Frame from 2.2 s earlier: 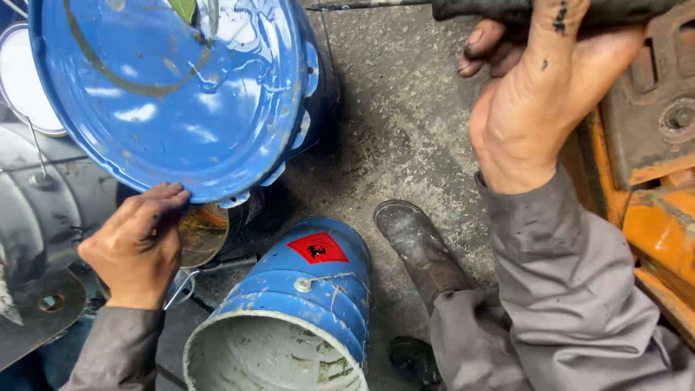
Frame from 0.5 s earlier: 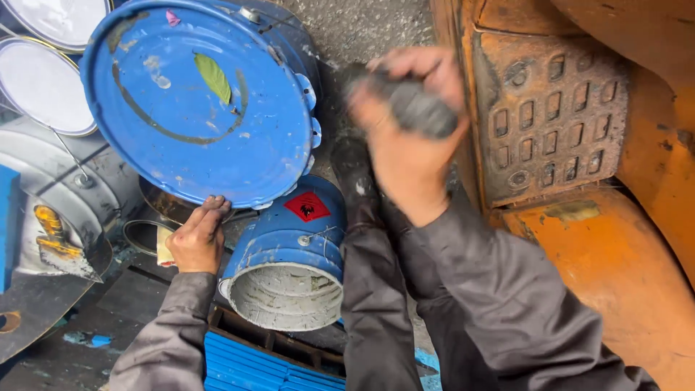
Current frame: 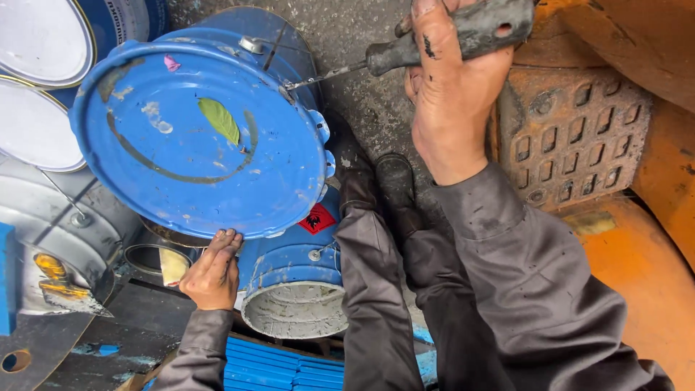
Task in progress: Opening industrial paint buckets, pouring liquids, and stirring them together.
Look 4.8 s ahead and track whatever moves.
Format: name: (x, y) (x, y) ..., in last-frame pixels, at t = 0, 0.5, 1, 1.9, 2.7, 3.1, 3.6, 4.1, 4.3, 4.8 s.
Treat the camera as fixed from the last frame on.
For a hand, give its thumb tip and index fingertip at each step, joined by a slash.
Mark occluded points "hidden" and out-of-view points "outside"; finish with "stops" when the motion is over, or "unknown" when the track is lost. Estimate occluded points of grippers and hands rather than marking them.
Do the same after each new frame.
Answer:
black-handled screwdriver: (407, 52) (239, 175) outside (161, 134) outside outside outside outside outside (41, 142)
left hand: (231, 248)/(236, 241) (229, 250)/(231, 245) (230, 238)/(235, 236) (220, 238)/(223, 228) (228, 240)/(228, 232) (225, 239)/(224, 231) (214, 246)/(216, 235) (201, 187)/(143, 177) (205, 150)/(109, 168) (197, 144)/(111, 167)
right hand: (426, 8)/(438, 31) (206, 174)/(226, 165) outside (139, 181)/(122, 151) outside outside outside outside outside (52, 200)/(18, 190)

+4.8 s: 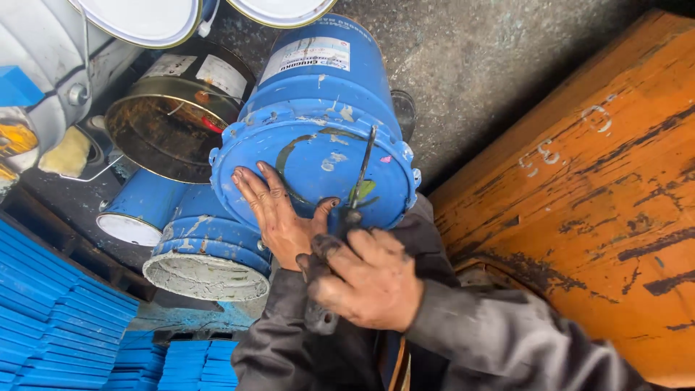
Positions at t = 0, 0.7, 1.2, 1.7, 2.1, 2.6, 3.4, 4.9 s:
black-handled screwdriver: (345, 226) (400, 30) (297, 234) (240, 221) hidden hidden hidden hidden
blue tabbed bucket lid with gold underside: (315, 180) (315, 180) (315, 180) (315, 180) (315, 180) (315, 180) (311, 181) (346, 299)
left hand: (340, 200)/(259, 163) (340, 205)/(266, 170) (337, 206)/(267, 176) (298, 230)/(244, 201) (250, 218)/(254, 202) (277, 205)/(285, 194) (227, 214)/(218, 210) (248, 322)/(235, 314)
right hand: (331, 274)/(334, 270) outside (288, 282)/(285, 278) (273, 255)/(251, 251) outside (149, 123)/(151, 115) (404, 157)/(410, 146) (452, 308)/(457, 294)

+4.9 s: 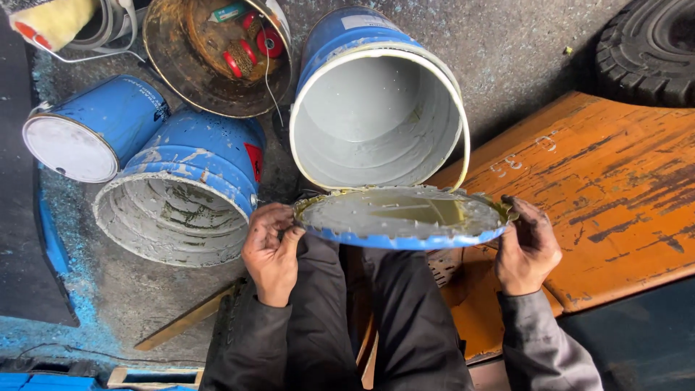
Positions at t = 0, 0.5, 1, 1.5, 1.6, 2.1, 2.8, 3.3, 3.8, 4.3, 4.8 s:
blue tabbed bucket lid with gold underside: (402, 217) (387, 150) (371, 240) (400, 222) (392, 215) (408, 228) (419, 219) (419, 217) (413, 215) (447, 131) outside
white lid gasket ring: (382, 122) (376, 102) (396, 132) (434, 113) (429, 106) (417, 124) (407, 103) (390, 107) (377, 180) (448, 135) outside
left hand: (302, 225)/(289, 214) (297, 161)/(287, 160) (250, 212)/(254, 199) (218, 205)/(269, 172) (233, 204)/(273, 172) (295, 253)/(309, 227) (325, 256)/(336, 238) (325, 255)/(336, 240) (326, 254)/(338, 237) (335, 209)/(342, 169) (358, 86)/(355, 30)
right hand: (507, 218)/(515, 205) (478, 145)/(488, 136) (488, 266)/(520, 252) (531, 335)/(535, 326) (524, 341)/(517, 322) (518, 305)/(541, 279) (408, 51)/(419, 29) (415, 65)/(421, 55) (412, 261)/(395, 242) (497, 311)/(471, 277) (584, 242)/(593, 231)

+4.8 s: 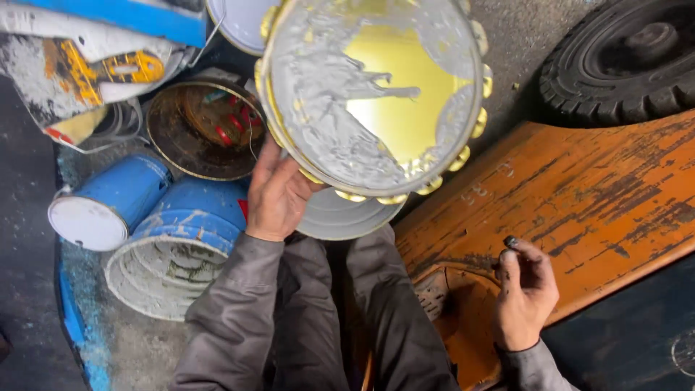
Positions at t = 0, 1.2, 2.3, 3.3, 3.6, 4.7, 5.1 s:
blue tabbed bucket lid with gold underside: (372, 87) outside (307, 23) (306, 36) (308, 62) stops
white lid gasket ring: (372, 89) outside (307, 22) (307, 35) (304, 50) (304, 50) hidden
left hand: (292, 162)/(289, 122) (247, 65)/(233, 39) (212, 24)/(211, 40) (207, 36)/(190, 39) (227, 59)/(239, 61) (248, 121)/(251, 110) (230, 196)/(235, 184)
right hand: (509, 260)/(515, 249) (454, 234)/(449, 226) (433, 232)/(430, 224) (425, 235)/(423, 228) (429, 228)/(426, 221) (428, 199)/(422, 193) (400, 170)/(399, 160)

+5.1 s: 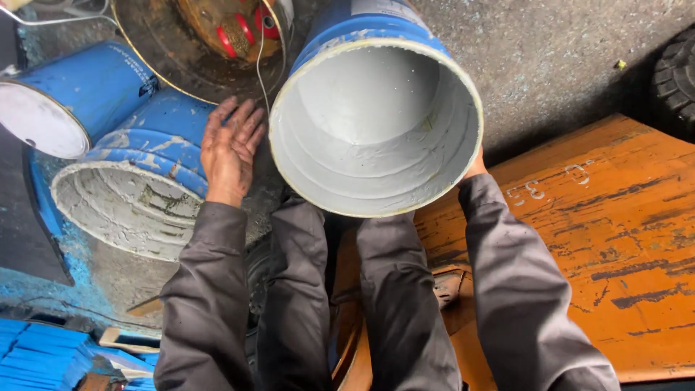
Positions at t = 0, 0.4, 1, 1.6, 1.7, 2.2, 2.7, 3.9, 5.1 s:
blue bucket of gray paint with white label: (375, 112) (375, 112) (375, 112) (375, 112) (375, 112) (375, 112) (375, 112) (355, 114) (389, 155)
green leaf: hidden (410, 28) (410, 28) (403, 49) (402, 52) (397, 69) (651, 87) outside outside
left hand: (225, 117)/(235, 101) (258, 123)/(275, 109) (272, 112)/(279, 102) (274, 112)/(281, 103) (273, 111)/(281, 102) (266, 97)/(276, 95) (236, 90)/(246, 79) (339, 212)/(368, 213) (311, 280)/(312, 300)
right hand: (452, 130)/(453, 116) (483, 132)/(475, 117) (382, 74)/(388, 67) (391, 50)/(400, 42) (392, 46)/(403, 38) (380, 86)/(386, 84) (594, 146)/(619, 119) (458, 221)/(451, 197) (437, 30)/(438, 38)

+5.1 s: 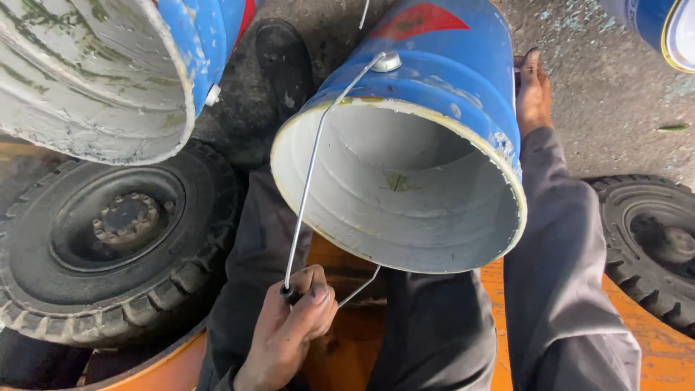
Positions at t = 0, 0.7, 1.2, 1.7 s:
blue bucket of gray paint with white label: (402, 147) (380, 185) (376, 201) (288, 185)
left hand: (316, 286)/(303, 313) outside unknown
right hand: (524, 55)/(506, 61) (523, 112)/(476, 107) (533, 258)/(488, 216) (451, 324)/(452, 277)

